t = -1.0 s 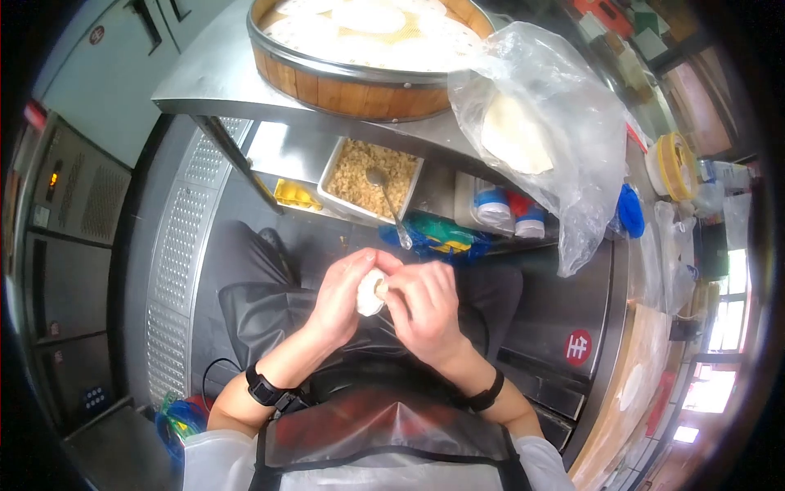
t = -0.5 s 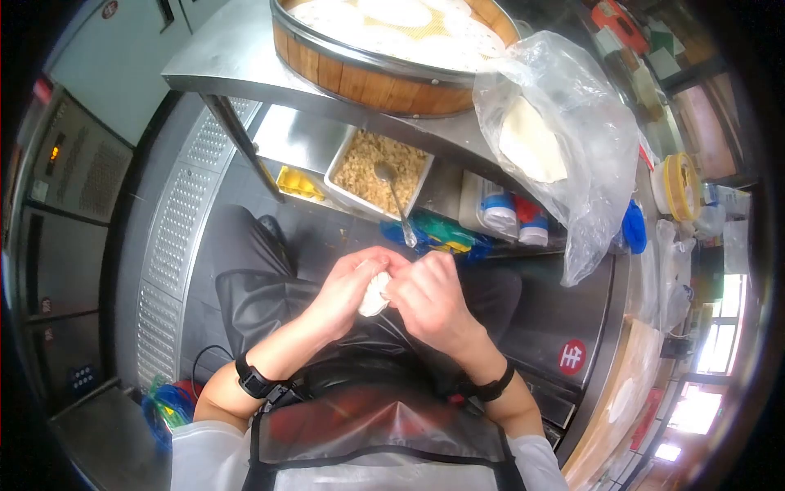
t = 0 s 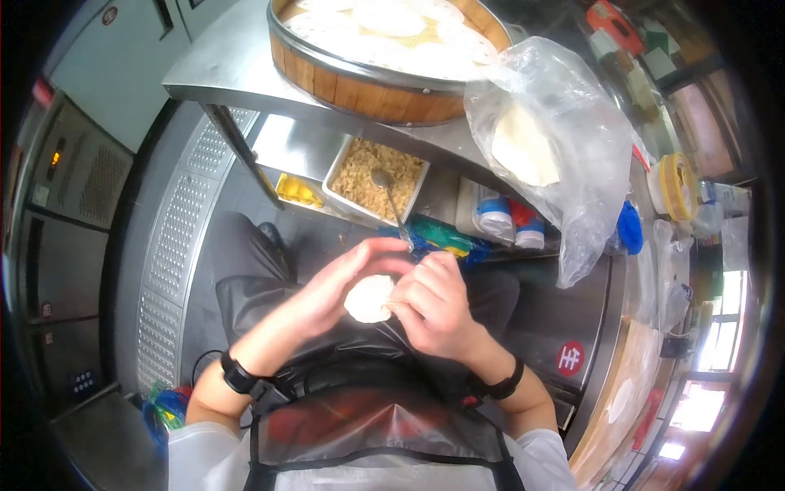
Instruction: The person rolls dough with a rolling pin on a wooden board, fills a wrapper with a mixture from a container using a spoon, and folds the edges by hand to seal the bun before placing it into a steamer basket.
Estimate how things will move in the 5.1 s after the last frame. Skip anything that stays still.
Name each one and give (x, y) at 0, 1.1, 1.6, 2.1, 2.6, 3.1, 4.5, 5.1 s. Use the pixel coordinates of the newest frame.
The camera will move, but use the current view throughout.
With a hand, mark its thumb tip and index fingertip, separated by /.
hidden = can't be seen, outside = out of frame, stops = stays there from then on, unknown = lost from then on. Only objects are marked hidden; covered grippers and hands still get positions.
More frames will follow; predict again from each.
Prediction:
pleated white bun: (370, 298) (371, 302) (355, 255) (409, 233) (431, 35) (365, 60) (374, 57) (374, 57)
round dough wrapper: hidden hidden hidden hidden hidden hidden (519, 154) (372, 248)
left hand: (377, 246)/(411, 267) (374, 245)/(410, 280) (318, 194)/(364, 233) (293, 161)/(391, 148) (237, 169)/(299, 152) (245, 174)/(300, 161) (423, 217)/(442, 222) (338, 226)/(374, 207)
right hand: (393, 310)/(392, 302) (397, 325)/(383, 307) (397, 251)/(393, 233) (383, 229)/(396, 193) (405, 6)/(403, 3) (366, 32)/(354, 30) (536, 144)/(530, 140) (437, 209)/(428, 202)

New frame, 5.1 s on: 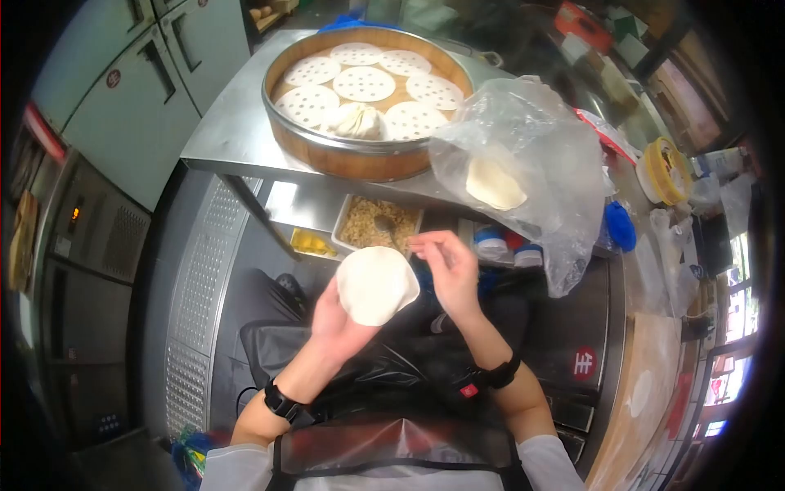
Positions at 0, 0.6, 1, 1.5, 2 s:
round dough wrapper: (375, 285) (326, 292) (334, 265) (324, 269) (357, 228)
metal spoon: (392, 236) (391, 230) (382, 244) (383, 240) (375, 230)
left hand: (345, 270)/(373, 251) (309, 275)/(327, 258) (320, 251)/(334, 243) (311, 256)/(325, 244) (341, 213)/(354, 201)
right hand: (426, 245)/(418, 241) (408, 260)/(403, 239) (394, 252)/(382, 245) (402, 249)/(392, 244) (401, 265)/(391, 246)

